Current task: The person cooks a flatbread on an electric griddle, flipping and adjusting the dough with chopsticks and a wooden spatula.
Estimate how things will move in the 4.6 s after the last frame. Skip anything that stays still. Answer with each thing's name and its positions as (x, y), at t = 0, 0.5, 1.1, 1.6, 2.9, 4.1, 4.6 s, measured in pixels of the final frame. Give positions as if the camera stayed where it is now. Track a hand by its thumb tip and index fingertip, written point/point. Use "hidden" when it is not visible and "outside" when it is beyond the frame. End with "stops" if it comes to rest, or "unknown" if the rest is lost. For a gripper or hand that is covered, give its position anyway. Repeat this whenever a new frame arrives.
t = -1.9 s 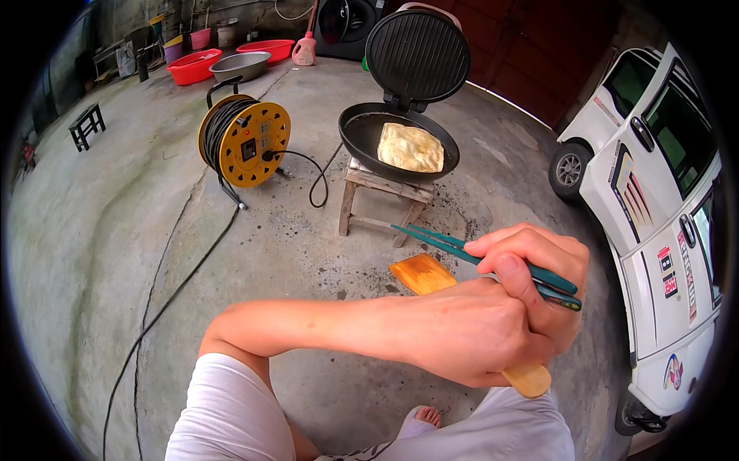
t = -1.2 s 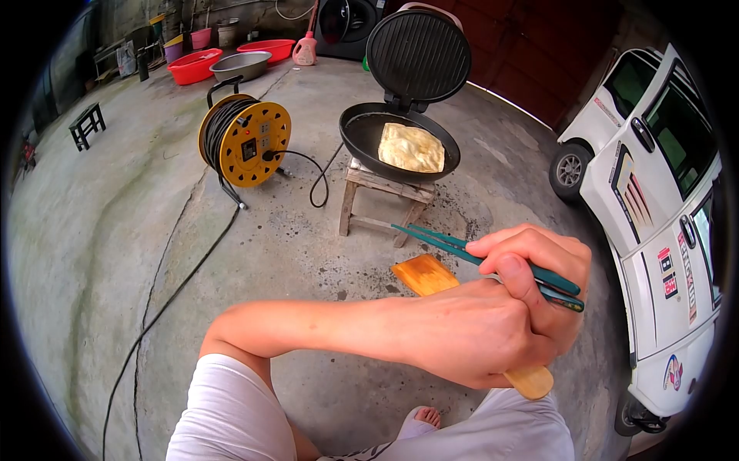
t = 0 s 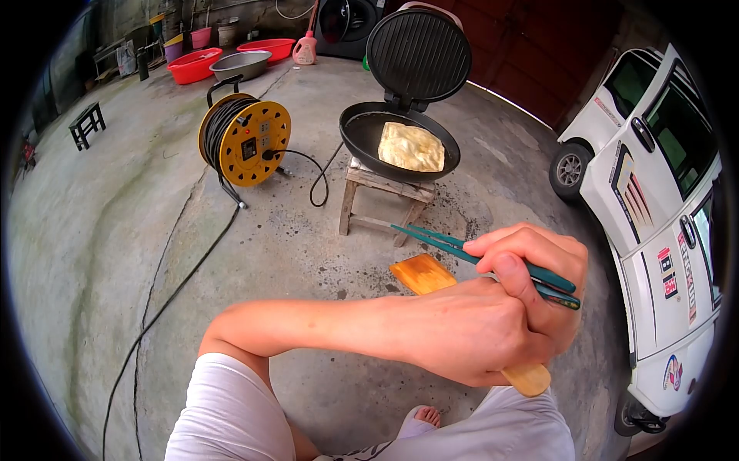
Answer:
teal chopsticks: (476, 255) (477, 255) (478, 256) hidden (476, 256) (471, 172) (450, 159)
left hand: (520, 377)/(521, 355) (523, 380)/(522, 358) (522, 381)/(521, 360) (521, 380)/(521, 358) (519, 379)/(521, 359) (512, 361)/(519, 343) (514, 360)/(522, 345)

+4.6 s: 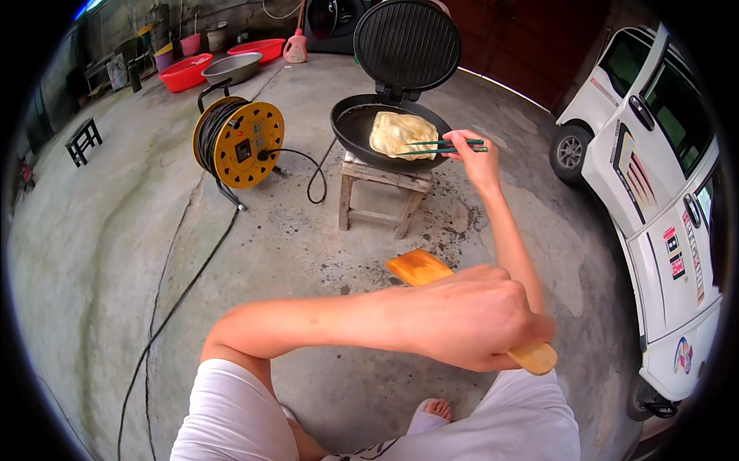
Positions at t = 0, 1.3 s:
teal chopsticks: (442, 146) (485, 126)
flatbread: (403, 136) (414, 109)
right hand: (454, 130)/(445, 138) (498, 121)/(489, 121)

